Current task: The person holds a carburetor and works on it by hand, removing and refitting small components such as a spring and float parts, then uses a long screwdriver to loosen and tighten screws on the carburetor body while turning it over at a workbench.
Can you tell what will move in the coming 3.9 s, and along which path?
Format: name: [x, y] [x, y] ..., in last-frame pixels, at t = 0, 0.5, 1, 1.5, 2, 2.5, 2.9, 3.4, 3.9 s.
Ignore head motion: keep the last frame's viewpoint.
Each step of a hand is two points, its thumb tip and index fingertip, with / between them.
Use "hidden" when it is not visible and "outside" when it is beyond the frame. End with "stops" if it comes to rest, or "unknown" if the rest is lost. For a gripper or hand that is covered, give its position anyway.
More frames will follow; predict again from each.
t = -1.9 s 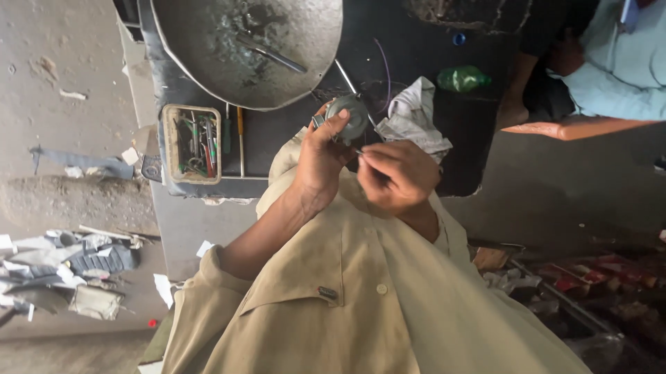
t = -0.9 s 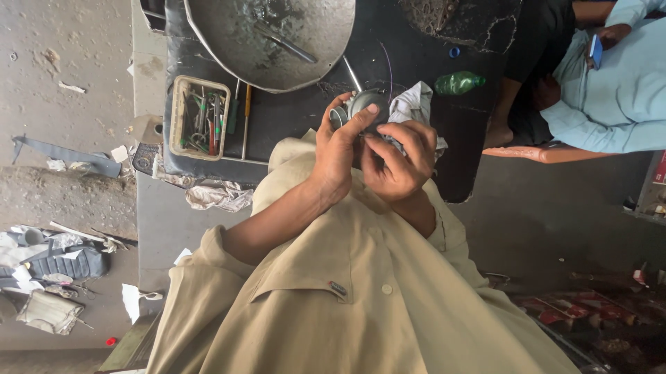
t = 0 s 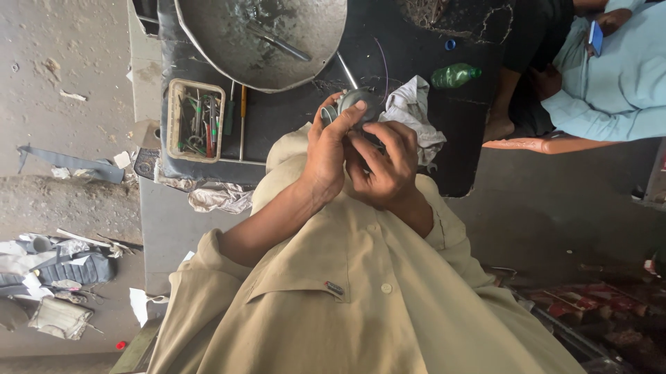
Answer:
grey metal carburetor: [353, 111] [354, 122] [358, 135] [358, 133] [352, 125] [339, 125] [332, 123] [342, 125] [337, 127]
long orange-handled screwdriver: [352, 80] [352, 80] [352, 80] [352, 80] [352, 80] [352, 80] [367, 101] [453, 122] [467, 141]
left hand: [357, 107]/[348, 93] [352, 118]/[352, 105] [368, 140]/[355, 111] [355, 124]/[365, 128] [354, 119]/[359, 117] [337, 118]/[341, 116] [328, 118]/[328, 114] [338, 121]/[341, 113] [335, 127]/[331, 109]
right hand: [354, 148]/[354, 134] [383, 138]/[385, 121] [394, 139]/[386, 118] [396, 134]/[383, 115] [351, 166]/[351, 145] [393, 163]/[408, 145] [376, 149]/[389, 142] [412, 167]/[405, 170] [421, 114]/[400, 130]

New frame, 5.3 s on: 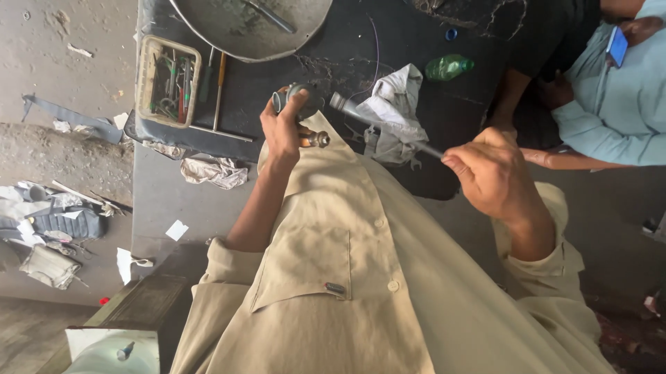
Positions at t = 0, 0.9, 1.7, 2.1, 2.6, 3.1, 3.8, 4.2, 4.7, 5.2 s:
grey metal carburetor: [299, 102] [302, 106] [299, 106] [323, 99] [330, 96] [292, 110] [258, 100] [260, 82] [257, 79] [263, 80]
long orange-handled screwdriver: [427, 149] [406, 176] [417, 148] [416, 154] [426, 189] [384, 16] [261, 70] [260, 52] [253, 30] [240, 10]
left hand: [300, 93]/[300, 90] [315, 99]/[308, 94] [315, 102]/[297, 97] [342, 95]/[327, 87] [337, 85]/[340, 87] [296, 114]/[290, 94] [270, 116]/[257, 85] [270, 101]/[259, 70] [271, 97]/[257, 65] [278, 96]/[264, 69]
right hand: [447, 155]/[452, 154] [463, 177]/[473, 165] [457, 139]/[447, 133] [413, 152]/[404, 146] [345, 157]/[347, 122] [438, 137]/[441, 138] [439, 253]/[452, 233] [431, 254]/[447, 230] [426, 240]/[443, 219] [428, 227]/[440, 211]

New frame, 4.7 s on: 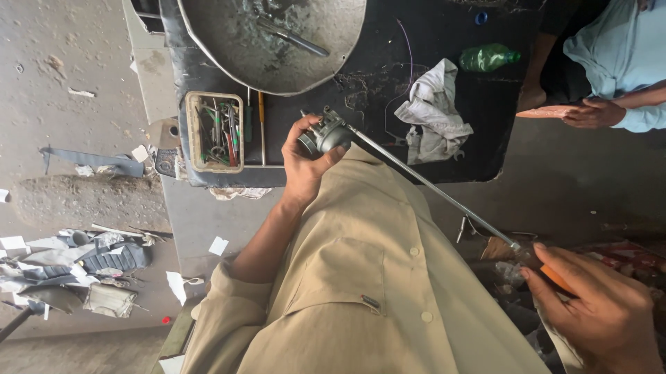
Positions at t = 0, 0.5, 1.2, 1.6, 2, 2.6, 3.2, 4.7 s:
grey metal carburetor: [326, 135] [331, 134] [323, 133] [321, 132] [320, 132] [317, 131] [318, 130] [374, 155]
long orange-handled screwdriver: [462, 209] [461, 205] [452, 201] [450, 196] [452, 200] [455, 190] [456, 190] [543, 194]
left hand: [343, 151]/[324, 121] [349, 148]/[329, 123] [344, 150]/[321, 120] [339, 148]/[319, 120] [339, 147]/[318, 119] [337, 145]/[316, 118] [335, 143]/[317, 116] [376, 141]/[378, 146]
right hand: [528, 273]/[542, 253] [532, 265]/[545, 251] [518, 253]/[522, 237] [527, 247]/[532, 230] [524, 260]/[542, 239] [556, 249]/[562, 234] [565, 249]/[564, 231] [640, 241]/[661, 214]

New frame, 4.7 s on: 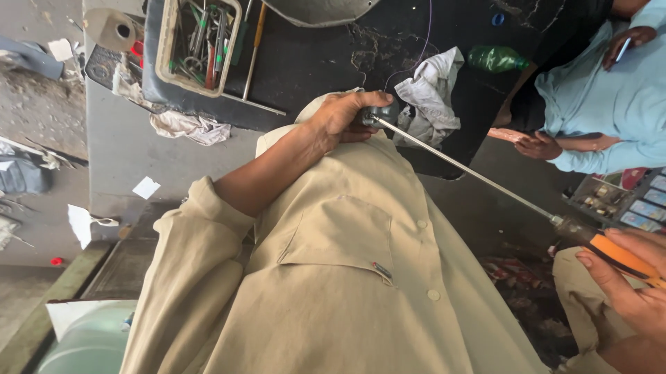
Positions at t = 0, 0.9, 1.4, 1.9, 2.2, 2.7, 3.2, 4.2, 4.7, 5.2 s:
grey metal carburetor: [378, 114] [393, 118] [397, 117] [395, 116] stops
long orange-handled screwdriver: [516, 197] [555, 175] [540, 188] [520, 205] [506, 217] [512, 215] [558, 177] [548, 178] [546, 178] [545, 171]
left hand: [387, 97]/[382, 106] [407, 105]/[397, 111] [411, 107]/[404, 111] [412, 106]/[405, 110] [410, 105]/[401, 108] [411, 105]/[401, 108] [406, 104]/[406, 108] [404, 106]/[402, 107] [403, 102]/[403, 98] [404, 104]/[403, 104]
right hand: [586, 254]/[611, 233] outside unknown

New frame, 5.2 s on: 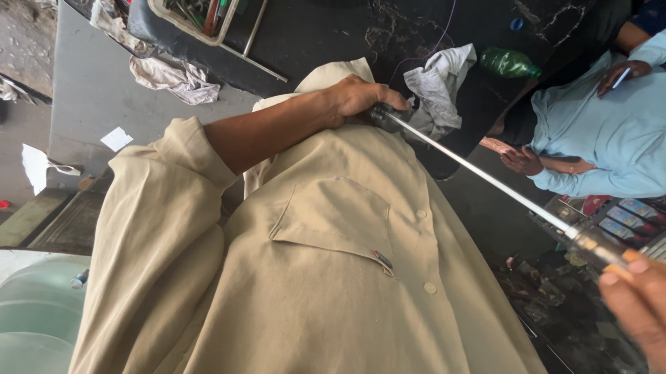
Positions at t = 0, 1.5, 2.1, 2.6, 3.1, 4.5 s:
grey metal carburetor: [389, 114] [366, 66] [371, 53] [371, 53] [374, 65] [430, 55]
long orange-handled screwdriver: [526, 202] [468, 189] [444, 175] [446, 182] [459, 210] [360, 44]
left hand: [402, 108]/[401, 108] [368, 96]/[363, 47] [374, 86]/[370, 31] [370, 89]/[368, 33] [379, 99]/[372, 60] [437, 99]/[433, 39]
right hand: [613, 296]/[610, 276] [544, 264]/[570, 244] [509, 244]/[510, 224] [490, 250]/[498, 234] [488, 275]/[507, 257] outside

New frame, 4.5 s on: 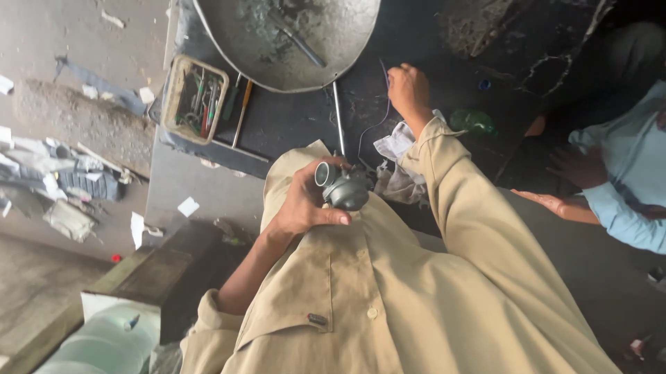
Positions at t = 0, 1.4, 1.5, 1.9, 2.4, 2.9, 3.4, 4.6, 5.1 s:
grey metal carburetor: [342, 185] [319, 231] [318, 240] [321, 256] [319, 253] [314, 257] [309, 255] [296, 245] [294, 242]
small metal spring: hidden hidden [335, 263] [339, 280] [339, 272] [335, 271] [326, 277] hidden [324, 248]
left hand: [349, 222]/[348, 168] [334, 263]/[317, 216] [335, 273]/[314, 228] [338, 286]/[312, 251] [336, 286]/[310, 250] [331, 290]/[308, 254] [326, 287]/[301, 251] [324, 263]/[287, 252] [321, 256]/[287, 246]
right hand: [389, 76]/[389, 74] [338, 239]/[339, 235] [338, 261]/[340, 261] [340, 282]/[343, 278] [345, 269]/[340, 267] [337, 267]/[335, 266] [325, 280]/[330, 271] [320, 266]/[334, 251] [331, 254]/[330, 239]

